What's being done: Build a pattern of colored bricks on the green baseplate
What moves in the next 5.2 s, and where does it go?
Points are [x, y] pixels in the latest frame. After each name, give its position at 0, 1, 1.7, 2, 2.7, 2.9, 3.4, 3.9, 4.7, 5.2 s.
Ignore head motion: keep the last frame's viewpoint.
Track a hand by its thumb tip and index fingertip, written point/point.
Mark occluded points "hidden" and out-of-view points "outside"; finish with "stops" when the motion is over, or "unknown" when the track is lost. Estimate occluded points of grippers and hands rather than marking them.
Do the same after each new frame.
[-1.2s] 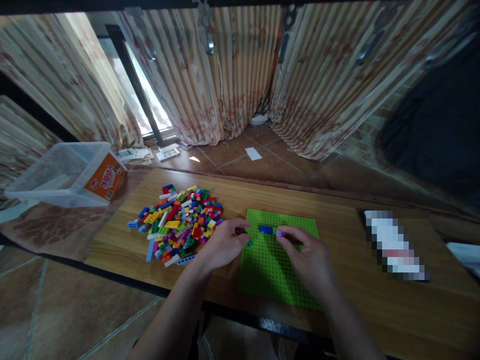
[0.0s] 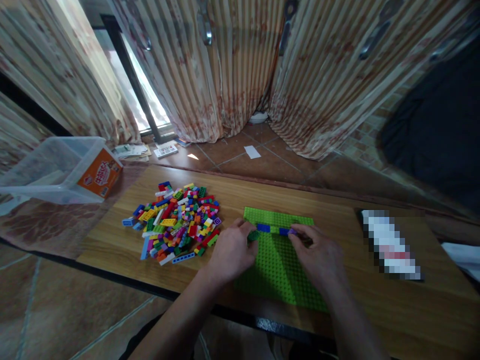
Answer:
dark green brick: [253, 235] [261, 237] [261, 238] [261, 238] [262, 239] [262, 238] [262, 238] hidden hidden [263, 241]
light purple brick: [293, 232] [274, 240] hidden hidden hidden hidden hidden hidden hidden [272, 246]
left hand: [253, 242]/[258, 233] [256, 246]/[261, 221] [252, 234]/[255, 241] [255, 235]/[255, 241] [255, 235]/[255, 242] [256, 235]/[256, 241] [255, 235]/[256, 242] [255, 235]/[257, 242] [255, 235]/[256, 239] [255, 236]/[257, 243]
right hand: [293, 233]/[290, 229] [270, 244]/[265, 233] [267, 242]/[265, 236] [267, 241]/[264, 236] [268, 241]/[262, 237] [267, 241]/[262, 237] [266, 242]/[260, 238] [265, 242]/[259, 241] [266, 241]/[258, 241] [265, 248]/[262, 237]

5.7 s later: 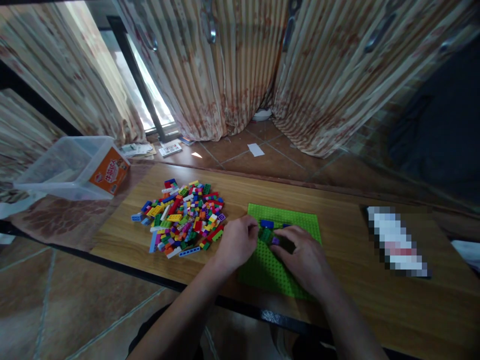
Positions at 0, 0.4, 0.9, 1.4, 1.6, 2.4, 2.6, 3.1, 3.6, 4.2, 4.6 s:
dark green brick: [266, 236] [266, 235] [300, 240] [266, 234] [264, 233] [264, 233] [265, 233] [265, 233] [265, 232] hidden hidden
light purple brick: [275, 240] [275, 242] [311, 245] [313, 246] stops
right hand: [274, 243]/[271, 235] [265, 241]/[266, 230] [299, 245]/[298, 235] [269, 241]/[266, 229] [267, 239]/[264, 227] [275, 229]/[273, 228] [273, 232]/[270, 234] [270, 232]/[266, 238] stops

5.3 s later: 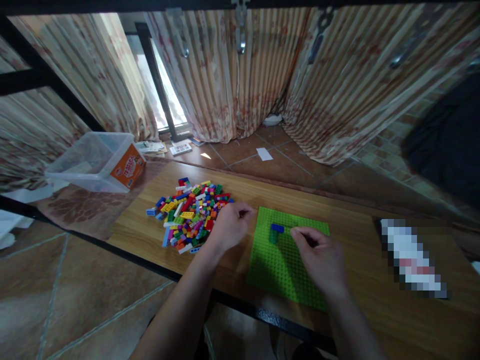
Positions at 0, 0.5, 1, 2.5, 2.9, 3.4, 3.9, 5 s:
small square purple brick: [230, 215] [228, 213] [240, 213] [282, 240] [239, 247] [232, 245] [224, 242] hidden
left hand: [250, 214]/[256, 221] [232, 218]/[236, 215] [244, 215]/[250, 210] [251, 209]/[254, 207] [210, 188]/[212, 185] [167, 186]/[171, 183] [143, 186]/[148, 183] [262, 236]/[269, 235]
right hand: [293, 231]/[289, 233] [274, 240]/[276, 225] [309, 229]/[307, 223] [283, 244]/[280, 241] [240, 250]/[237, 248] [212, 242]/[209, 235] [186, 223]/[185, 214] [282, 250]/[275, 244]

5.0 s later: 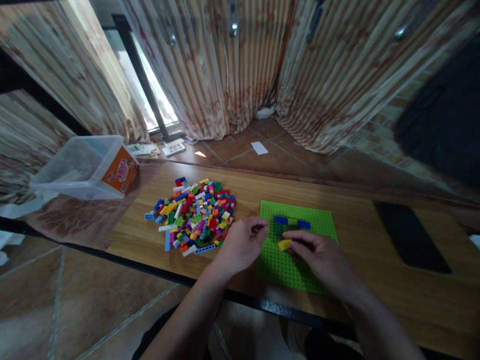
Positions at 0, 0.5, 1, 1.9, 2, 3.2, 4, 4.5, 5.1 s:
left hand: [267, 230]/[273, 228] [269, 236]/[277, 227] [272, 247]/[281, 231] [272, 238]/[280, 229] [272, 238]/[279, 228] [269, 235]/[275, 225] [272, 246]/[277, 232] [271, 245]/[275, 231] [272, 240]/[276, 231]
right hand: [288, 242]/[281, 237] [289, 235]/[284, 230] [285, 245]/[281, 243] [287, 238]/[282, 243] [287, 237]/[281, 243] [285, 238]/[280, 243] [285, 246]/[281, 251] [284, 245]/[280, 251] [286, 237]/[281, 242]

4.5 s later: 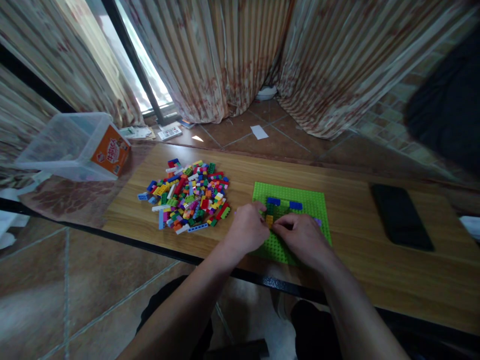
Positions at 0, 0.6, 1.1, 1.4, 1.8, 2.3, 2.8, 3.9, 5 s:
blue brick: hidden hidden hidden hidden hidden hidden hidden [272, 214] [271, 231]
left hand: [261, 224]/[267, 212] [263, 219]/[268, 211] [263, 215]/[267, 210] [262, 216]/[268, 213] [265, 219]/[269, 214] [176, 183]/[183, 175] [164, 187]/[170, 179] [269, 220]/[273, 218] [262, 227]/[267, 227]
right hand: [274, 224]/[270, 229] [276, 217]/[272, 222] [276, 215]/[272, 221] [275, 215]/[271, 221] [275, 218]/[272, 224] [274, 216]/[275, 222] [276, 217]/[277, 223] [278, 217]/[274, 213] [277, 234]/[274, 231]

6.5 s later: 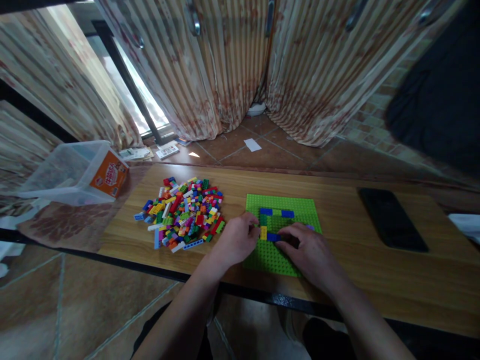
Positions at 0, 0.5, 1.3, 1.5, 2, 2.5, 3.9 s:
left hand: [258, 229]/[261, 228] [269, 234]/[257, 221] [268, 234]/[257, 219] [268, 234]/[257, 219] [258, 225]/[260, 222] [252, 225]/[260, 218] [265, 237]/[260, 219]
right hand: [279, 240]/[277, 238] [278, 241]/[276, 239] [278, 240]/[276, 239] [278, 240]/[276, 240] [280, 242]/[278, 236] [287, 231]/[281, 234] [281, 235]/[279, 239]

